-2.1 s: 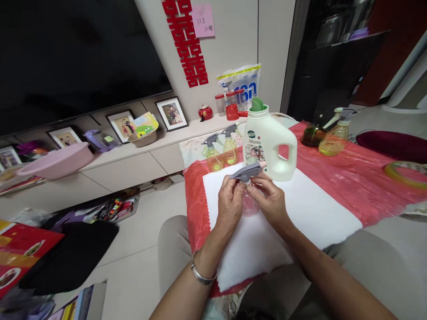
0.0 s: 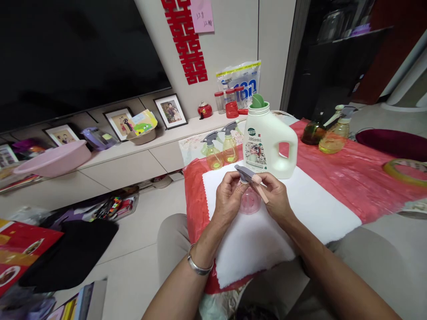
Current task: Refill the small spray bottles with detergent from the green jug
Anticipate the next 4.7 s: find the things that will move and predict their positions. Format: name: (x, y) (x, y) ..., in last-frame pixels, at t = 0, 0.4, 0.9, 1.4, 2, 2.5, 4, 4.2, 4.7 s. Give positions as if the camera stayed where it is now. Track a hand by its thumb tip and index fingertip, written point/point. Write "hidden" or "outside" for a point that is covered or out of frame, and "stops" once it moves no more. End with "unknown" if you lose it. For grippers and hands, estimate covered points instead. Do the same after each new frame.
left hand: (250, 182)/(245, 176) (248, 180)/(247, 174) (247, 179)/(246, 173) (247, 180)/(244, 173) (243, 179)/(242, 176) (252, 183)/(244, 177) (251, 186)/(260, 165) (254, 193)/(260, 167) (252, 190)/(261, 168)
right hand: (250, 181)/(251, 180) (251, 182)/(249, 178) (248, 183)/(250, 179) (249, 183)/(245, 180) (241, 188)/(243, 181) (243, 190)/(245, 179) (246, 185)/(248, 184) (244, 186)/(248, 182) (243, 189)/(246, 179)

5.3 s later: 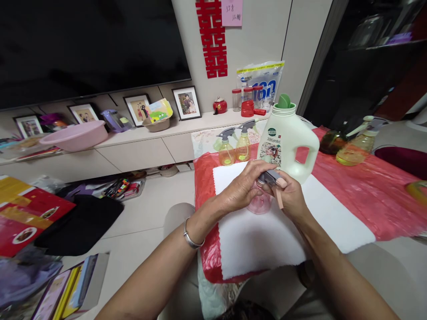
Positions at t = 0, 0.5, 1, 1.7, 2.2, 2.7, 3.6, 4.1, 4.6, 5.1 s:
pink spray bottle: (260, 201) (260, 201) (259, 201) (260, 201) (261, 197) (261, 195) (335, 178) (381, 167) stops
grey spray head with pink trigger: (271, 178) (271, 179) (268, 179) (270, 179) (272, 174) (273, 173) (426, 123) (423, 138) (408, 139) (411, 136)
left hand: (271, 192)/(281, 170) (266, 188)/(281, 168) (266, 188)/(281, 168) (269, 191)/(283, 167) (267, 192)/(268, 158) (259, 197)/(254, 180) (258, 193)/(261, 185) (260, 196)/(265, 188) (260, 197)/(266, 190) (259, 199)/(268, 193)
right hand: (261, 186)/(262, 176) (260, 188)/(262, 173) (261, 187)/(263, 174) (262, 185)/(261, 180) (261, 197)/(259, 184) (259, 209)/(256, 181) (324, 187)/(332, 168) (365, 166)/(410, 152) (361, 166)/(406, 155) (362, 174)/(373, 164)

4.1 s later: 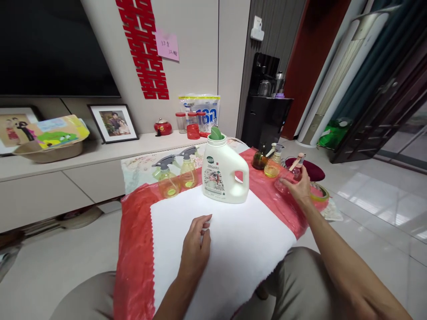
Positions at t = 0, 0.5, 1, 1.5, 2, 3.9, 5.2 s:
yellow spray bottle: (167, 184) (167, 184) (167, 184) (167, 184) (168, 185) (196, 224) (224, 228)
grey spray head with pale green trigger: (164, 163) (164, 163) (164, 163) (164, 163) (167, 160) (193, 192) (205, 193)
left hand: (208, 229)/(212, 218) (208, 231)/(214, 219) (207, 233)/(216, 223) (218, 247)/(230, 229) (162, 165)/(169, 154) (192, 198)/(192, 202) (222, 210)/(212, 196)
right hand: (280, 179)/(298, 166) (278, 178)/(297, 167) (279, 186)/(283, 177) (255, 193)/(256, 186) (256, 194)/(256, 188) (258, 196)/(259, 189) (230, 249)/(214, 207)

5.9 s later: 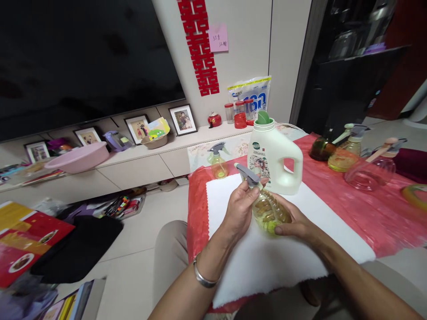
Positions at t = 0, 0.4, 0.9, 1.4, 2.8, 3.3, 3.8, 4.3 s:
yellow spray bottle: (270, 213) (269, 211) (269, 200) (266, 199) (289, 191) (269, 193) (245, 188) (249, 189)
grey spray head with pale green trigger: (248, 175) (244, 175) (240, 174) (232, 171) (219, 185) stops
left hand: (263, 187)/(263, 177) (263, 187)/(259, 177) (258, 179)/(251, 175) (250, 178)/(243, 172) (226, 182)/(224, 185) (272, 209)/(260, 184) (257, 197)/(238, 182) (257, 204)/(241, 182)
right hand: (276, 230)/(259, 191) (276, 227)/(259, 190) (262, 216)/(269, 182) (279, 203)/(267, 187) (294, 203)/(294, 181) (282, 207)/(274, 185) (294, 192)/(296, 184) (285, 166)/(291, 159)

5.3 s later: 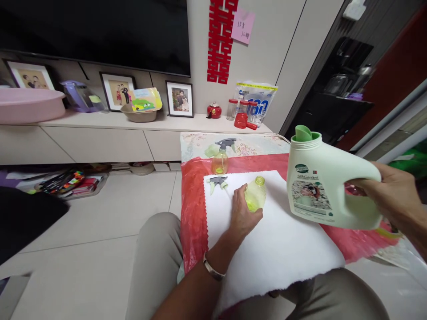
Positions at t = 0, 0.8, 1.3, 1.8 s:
pale green detergent jug: (328, 184) (352, 206) (352, 204) (349, 200)
right hand: (348, 179)/(349, 172) (378, 197)/(364, 181) (372, 190)/(354, 172) (370, 186)/(352, 169)

